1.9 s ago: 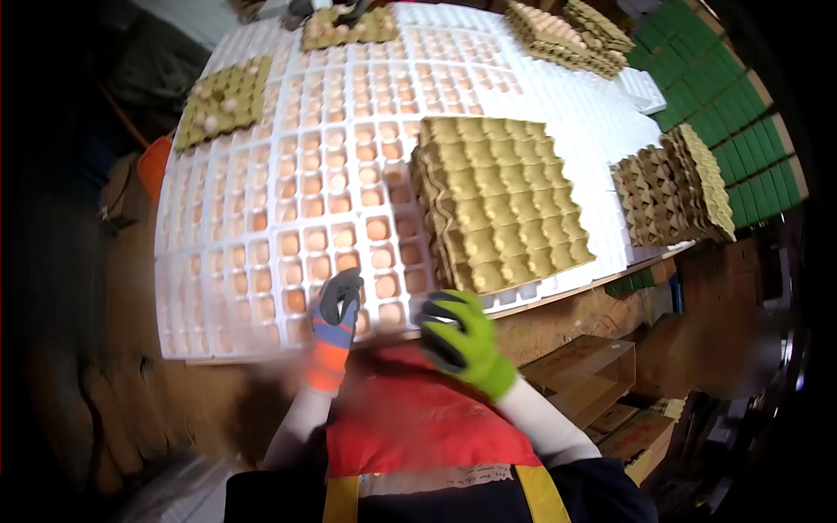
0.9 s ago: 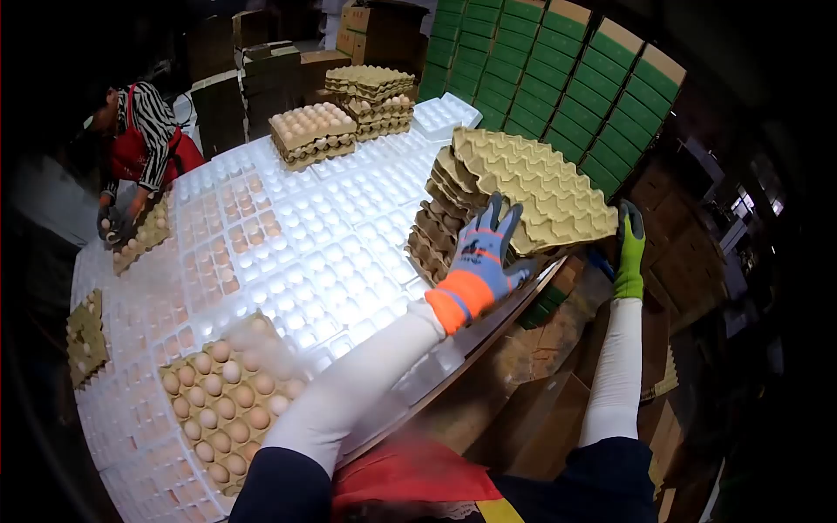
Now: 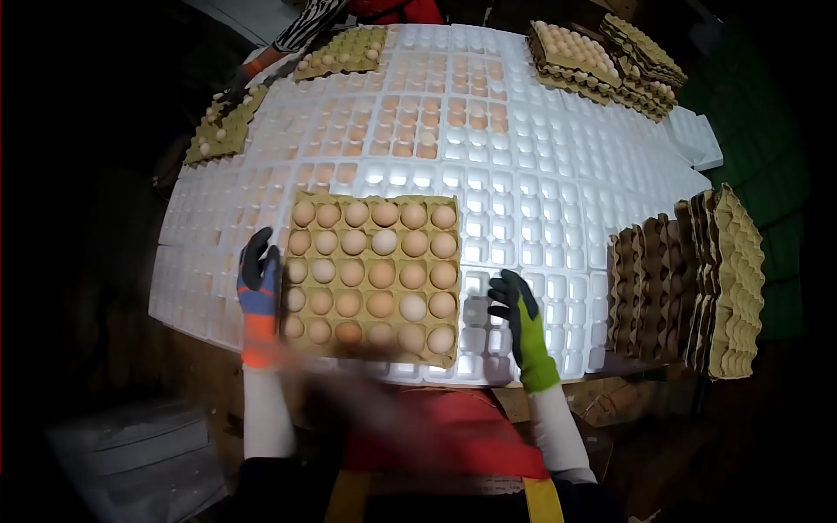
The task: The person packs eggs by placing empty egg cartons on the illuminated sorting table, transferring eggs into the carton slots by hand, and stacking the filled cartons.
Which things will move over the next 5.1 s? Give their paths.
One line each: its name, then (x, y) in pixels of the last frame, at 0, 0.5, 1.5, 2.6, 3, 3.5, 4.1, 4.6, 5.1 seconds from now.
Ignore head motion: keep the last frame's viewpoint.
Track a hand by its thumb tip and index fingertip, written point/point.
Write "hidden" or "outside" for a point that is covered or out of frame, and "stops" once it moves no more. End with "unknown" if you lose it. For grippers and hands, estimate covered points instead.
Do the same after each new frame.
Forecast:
stained cardboard egg tray: (373, 277) (381, 277) (533, 277) stops
handful of brown eggs: hidden hidden hidden (460, 303) (471, 303) (383, 263) (212, 147) (384, 206) (461, 239)
handful of brown eggs: hidden hidden hidden (504, 296) (541, 309) (536, 298) (540, 272) (579, 284) (603, 312)
left hand: (273, 251)/(264, 230) (291, 258)/(302, 253) (461, 308)/(468, 286) (454, 305)/(456, 272) (477, 314)/(469, 267) (398, 287)/(395, 247) (219, 144)/(213, 143) (406, 228)/(419, 209) (450, 248)/(454, 235)
right hand: (511, 286)/(502, 272) (469, 270)/(453, 266) (616, 305)/(617, 288) (507, 328)/(512, 304) (537, 326)/(545, 300) (538, 307)/(538, 279) (461, 226)/(479, 214) (558, 272)/(570, 258) (590, 311)/(613, 281)

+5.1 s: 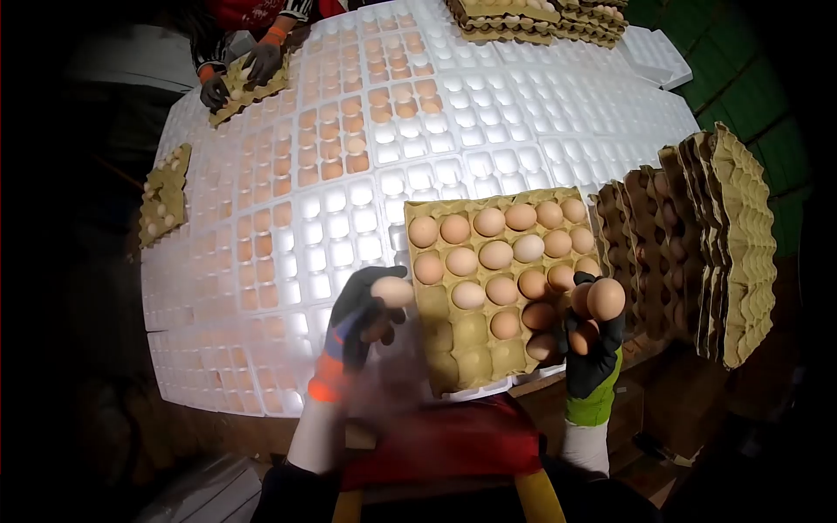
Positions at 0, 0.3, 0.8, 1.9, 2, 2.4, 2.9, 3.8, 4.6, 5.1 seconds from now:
handful of brown eggs: (387, 301) (396, 201) (279, 225) (408, 251) (433, 269) (345, 286) (311, 208) (318, 215) stops
handful of brown eggs: (594, 309) (588, 307) (584, 285) (581, 307) (581, 314) (451, 318) (340, 193) (350, 201) stops
handful of brown eggs: hidden hidden hidden hidden hidden hidden hidden hidden (435, 261) (353, 246)
handful of brown eggs: hidden hidden hidden hidden hidden hidden hidden hidden (544, 243) (494, 219)
left hand: (389, 298)/(394, 274) (419, 251)/(415, 208) (258, 221)/(267, 208) (416, 301)/(411, 256) (430, 297)/(429, 255) (323, 282)/(349, 268) (306, 215)/(301, 199) (376, 279)/(379, 251) (445, 270)/(444, 235) (435, 222)/(431, 208)
right hand: (575, 320)/(598, 282) (571, 318)/(581, 278) (539, 292)/(556, 257) (599, 321)/(582, 281) (585, 327)/(579, 290) (440, 341)/(438, 300) (339, 189)/(342, 177) (466, 318)/(469, 287) (548, 258)/(545, 210) (501, 231)/(497, 208)

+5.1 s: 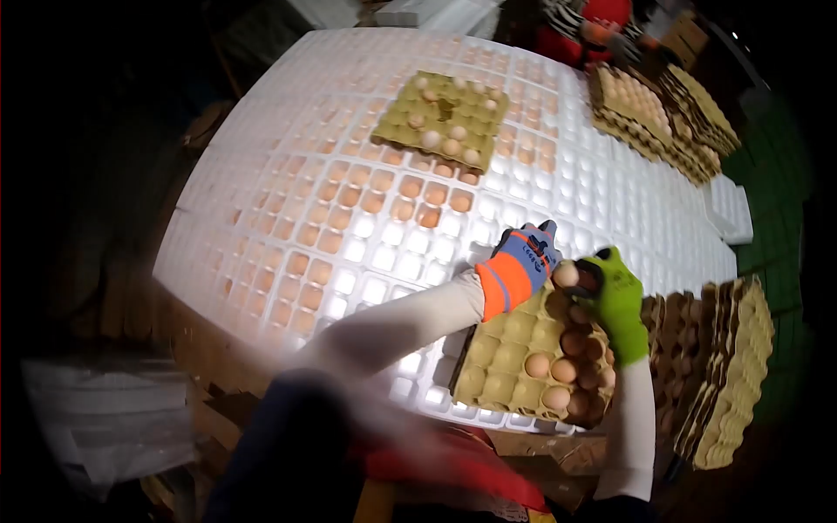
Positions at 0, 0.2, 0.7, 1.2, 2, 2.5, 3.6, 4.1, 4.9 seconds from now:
handful of brown eggs: (453, 238) (430, 222) (353, 245) (393, 234) hidden hidden hidden hidden hidden
handful of brown eggs: (572, 276) (525, 265) (415, 235) (420, 240) hidden hidden hidden hidden hidden
handful of brown eggs: hidden hidden hidden hidden (565, 349) (587, 303) (518, 159) (506, 157) (530, 181)
handful of brown eggs: hidden hidden hidden hidden (577, 370) (645, 333) (580, 185) (531, 160) (558, 193)
left hand: (530, 255)/(532, 242) (434, 235)/(428, 207) (356, 256)/(359, 236) (398, 266)/(412, 253) (557, 353)/(561, 330) (579, 314)/(580, 286) (511, 174)/(515, 154) (510, 177)/(512, 166) (584, 297)/(602, 267)
right hand: (577, 287)/(581, 268) (513, 281)/(522, 249) (408, 243)/(408, 219) (403, 298)/(411, 272) (569, 384)/(584, 362) (631, 337)/(637, 320) (572, 198)/(580, 185) (527, 167)/(529, 155) (632, 311)/(645, 285)

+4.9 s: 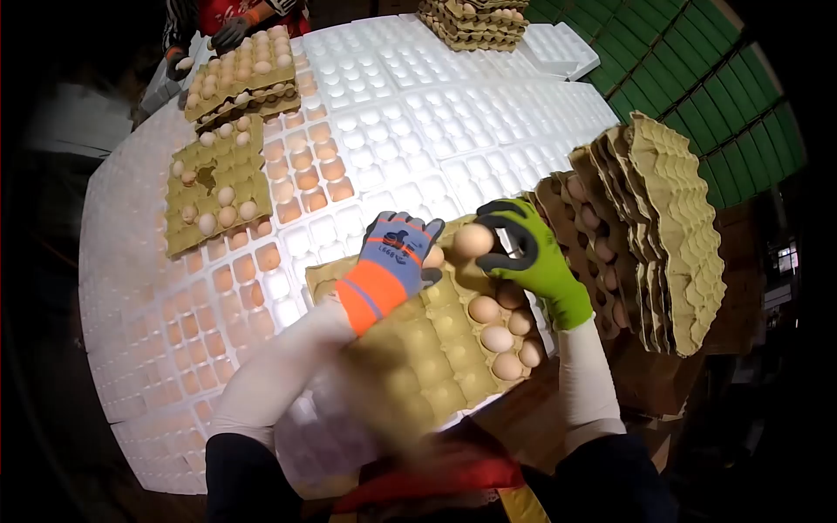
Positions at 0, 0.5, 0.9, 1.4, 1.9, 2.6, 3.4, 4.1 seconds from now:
handful of brown eggs: (432, 258) (476, 302) (474, 300) (509, 305) (278, 401) (208, 425) (260, 395) hidden
handful of brown eggs: (475, 241) (505, 230) (509, 274) (545, 272) (367, 368) (273, 312) (246, 375) hidden
handful of brown eggs: hidden hidden hidden hidden hidden hidden (444, 433) (547, 362)
left hand: (432, 274)/(430, 229) (491, 326)/(485, 289) (494, 316)/(494, 274) (509, 339)/(505, 325) (261, 397)/(277, 371) (209, 434)/(207, 423) (267, 407)/(255, 392) (488, 369)/(497, 343)
right hand: (493, 256)/(489, 218) (509, 238)/(508, 220) (514, 279)/(507, 251) (562, 271)/(544, 245) (373, 352)/(353, 333) (273, 314)/(273, 289) (348, 446)/(332, 431) (544, 373)/(546, 344)

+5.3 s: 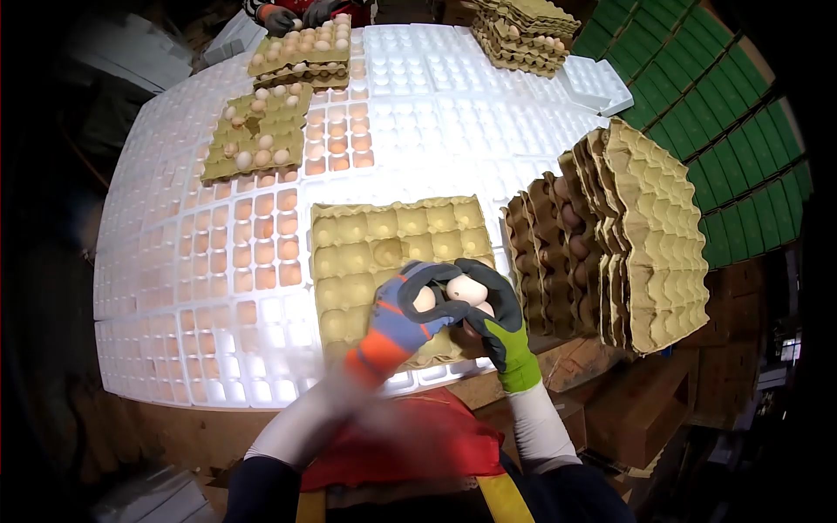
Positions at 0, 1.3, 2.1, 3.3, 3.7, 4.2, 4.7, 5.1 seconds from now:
stained cardboard egg tray: (399, 275) (399, 275) (399, 275) (463, 234) (678, 232) (648, 242) (679, 237) (411, 245)
stack of empty cardboard egg trays: (632, 238) (632, 238) (632, 238) (632, 238) (632, 238) (634, 245) (673, 242) (408, 243)
handful of brown eggs: (471, 298) (432, 280) (199, 368) hidden hidden hidden hidden hidden
brown egg: (424, 299) (228, 224) (174, 349) hidden hidden hidden hidden hidden
left hand: (466, 312)/(453, 272) (216, 218)/(228, 202) (182, 361)/(175, 351) (297, 277)/(290, 232) (662, 85)/(651, 58) (657, 239)/(615, 198) (581, 218)/(599, 189) (323, 328)/(323, 301)
right hand: (465, 312)/(470, 268) (443, 286)/(443, 263) (227, 375)/(218, 356) (587, 356)/(626, 302) (695, 332)/(702, 329) (699, 329)/(699, 315) (707, 339)/(726, 359) (492, 401)/(575, 387)

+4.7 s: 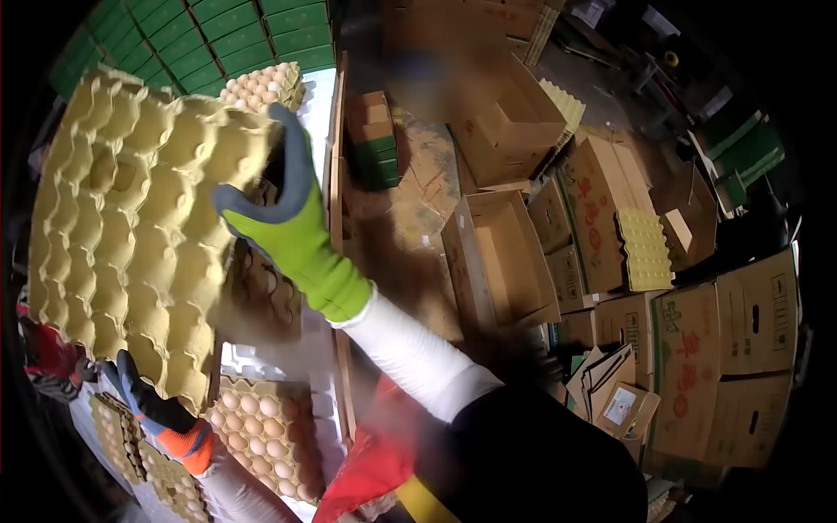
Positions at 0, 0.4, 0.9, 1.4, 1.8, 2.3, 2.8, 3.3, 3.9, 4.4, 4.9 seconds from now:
stained cardboard egg tray: (144, 229) (197, 463) outside outside stops
stack of empty cardboard egg trays: (150, 235) (199, 457) outside outside stops
handful of brown eggs: hidden hidden hidden hidden hidden (292, 514) (275, 512) (271, 506) outside outside hidden
handful of brown eggs: hidden hidden hidden hidden (283, 448) (268, 460) (248, 445) (264, 471) outside outside hidden
brown egg: hidden hidden hidden hidden hidden hidden hidden hidden hidden (283, 500) (269, 465)
left hand: (144, 366)/(123, 341) (262, 518)/(241, 515) outside outside outside (292, 521)/(280, 511) (269, 515)/(258, 505) (284, 508)/(269, 513) outside outside (254, 480)/(235, 477)
right hand: (215, 195)/(279, 107) (246, 501)/(214, 470) outside outside (277, 466)/(269, 463) (277, 482)/(252, 477) (249, 466)/(232, 458) (274, 490)/(256, 489) outside outside (285, 460)/(261, 452)

